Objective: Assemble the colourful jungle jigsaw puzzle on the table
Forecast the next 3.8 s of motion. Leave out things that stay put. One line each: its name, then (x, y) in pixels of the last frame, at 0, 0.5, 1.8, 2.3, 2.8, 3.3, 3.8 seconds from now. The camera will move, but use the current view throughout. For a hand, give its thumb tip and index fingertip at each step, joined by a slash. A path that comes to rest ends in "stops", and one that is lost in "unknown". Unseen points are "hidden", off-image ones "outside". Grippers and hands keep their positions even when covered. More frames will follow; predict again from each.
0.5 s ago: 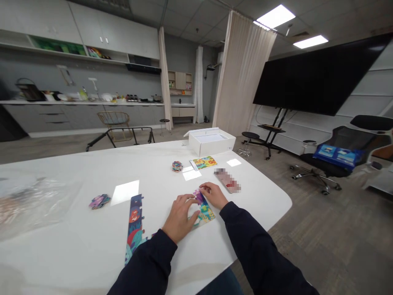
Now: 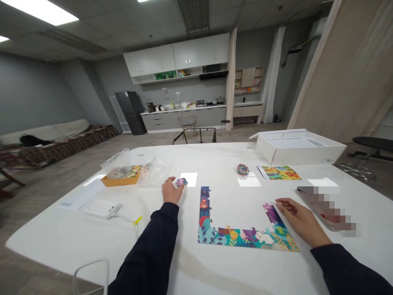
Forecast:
pink and purple jigsaw edge piece: (181, 182) (180, 182) (265, 200) stops
blue patterned jigsaw piece: hidden hidden (183, 182) (183, 182) (183, 182) (182, 182) (193, 179)
left hand: (182, 184)/(176, 180) (180, 184)/(176, 180) (279, 233)/(281, 228) (278, 232)/(280, 228) (274, 224)/(276, 217) (184, 185)/(177, 178) (195, 186)/(192, 177)
right hand: (277, 205)/(277, 202) (278, 205)/(278, 202) (264, 195)/(262, 191) (263, 195)/(263, 192) (275, 190)/(273, 192) (276, 194)/(274, 192) (275, 191)/(273, 188)

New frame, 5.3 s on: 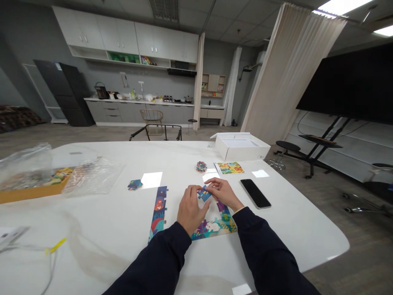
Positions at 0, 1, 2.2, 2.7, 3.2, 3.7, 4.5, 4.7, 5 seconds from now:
blue patterned jigsaw piece: (204, 194) (204, 194) (218, 181) (219, 181) (219, 180) (216, 181) (204, 182) stops
left hand: (207, 201)/(204, 192) (204, 200)/(203, 188) (202, 198)/(202, 188) (203, 199)/(203, 189) (202, 199)/(203, 190) (203, 199)/(204, 190) (206, 187)/(204, 182) (202, 187)/(203, 180) (152, 182)/(153, 175)
right hand: (206, 188)/(205, 184) (205, 188)/(204, 183) (220, 177)/(219, 176) (220, 177)/(219, 176) (222, 177)/(222, 173) (219, 179)/(218, 174) (225, 181)/(224, 181) stops

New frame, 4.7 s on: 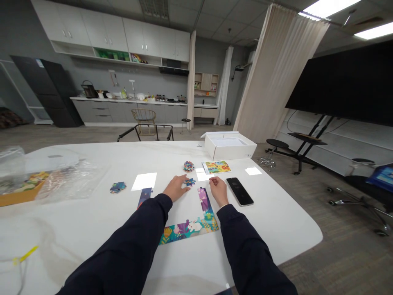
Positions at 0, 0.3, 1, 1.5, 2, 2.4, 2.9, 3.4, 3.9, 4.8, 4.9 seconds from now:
dark blue jigsaw corner piece: (118, 187) (119, 186) (121, 184) (197, 183) (203, 180) (204, 178) (202, 179) (201, 185) stops
left hand: (187, 187)/(189, 180) (135, 184)/(136, 177) (123, 189)/(117, 178) (195, 192)/(199, 177) (204, 184)/(204, 177) (199, 181)/(203, 176) (201, 183)/(202, 178) (198, 188)/(203, 187) (194, 190)/(201, 189) (192, 188)/(195, 187) (191, 188)/(196, 188)
right hand: (211, 181)/(209, 181) (210, 182)/(209, 182) (209, 183)/(210, 182) (205, 178)/(202, 179) (206, 177)/(210, 180) (206, 176)/(207, 175) (206, 177)/(207, 178) (201, 190)/(201, 181) (200, 190)/(200, 185) stops

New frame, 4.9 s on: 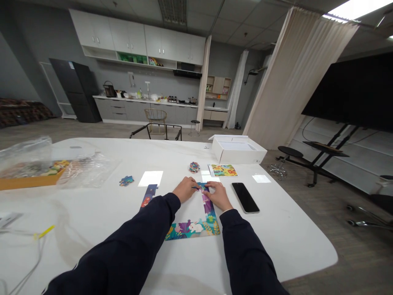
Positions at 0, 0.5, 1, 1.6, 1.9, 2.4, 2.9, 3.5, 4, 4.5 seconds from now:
teal and blue jigsaw piece: (127, 180) (127, 180) (127, 180) (127, 179) (127, 179) (128, 180) (152, 186) (168, 200) stops
left hand: (196, 189)/(201, 189) (196, 189)/(200, 189) (193, 189)/(200, 190) (145, 179)/(147, 176) (122, 182)/(123, 179) (127, 183)/(123, 175) (150, 189)/(148, 179) (163, 202)/(167, 188) (166, 208)/(167, 190) (167, 208)/(166, 195)
right hand: (205, 191)/(205, 186) (205, 192)/(205, 186) (204, 191)/(205, 186) (212, 184)/(210, 181) stops

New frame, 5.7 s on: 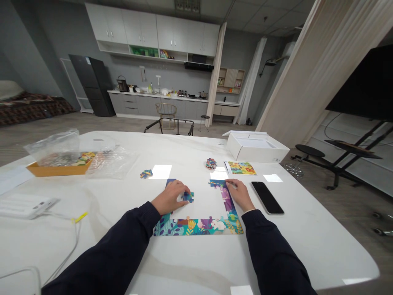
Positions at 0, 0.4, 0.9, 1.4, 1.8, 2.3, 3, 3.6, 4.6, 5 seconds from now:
teal and blue jigsaw piece: (188, 197) (202, 183) (191, 196) (190, 196) (190, 197) (210, 192) (208, 189) (197, 183) stops
left hand: (189, 201)/(191, 195) (204, 187)/(205, 182) (191, 202)/(193, 188) (188, 202)/(191, 192) (185, 202)/(187, 192) (204, 197)/(208, 191) (203, 194)/(207, 186) (194, 186)/(197, 179) (146, 175)/(141, 168) (147, 176)/(144, 169)

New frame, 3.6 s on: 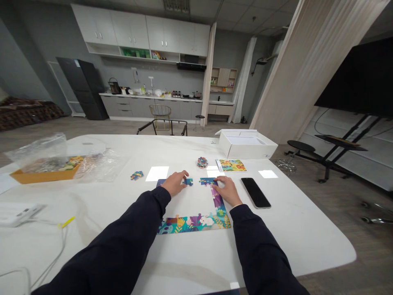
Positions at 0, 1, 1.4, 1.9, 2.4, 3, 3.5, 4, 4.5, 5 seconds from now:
blue patterned jigsaw piece: (204, 181) (204, 181) (204, 181) (204, 181) (204, 181) (204, 181) (204, 181) (204, 180) (204, 178) (184, 173)
blue jigsaw piece with yellow streak: (137, 175) (137, 175) (135, 174) (171, 184) (182, 196) (191, 189) (189, 198) stops
left hand: (184, 186)/(187, 178) (136, 177)/(130, 171) (137, 178)/(134, 171) (172, 189)/(167, 182) (182, 202)/(184, 196) (191, 195)/(193, 186) (182, 189)/(182, 177) (203, 186)/(203, 177) (203, 182)/(204, 174) (185, 181)/(184, 175)

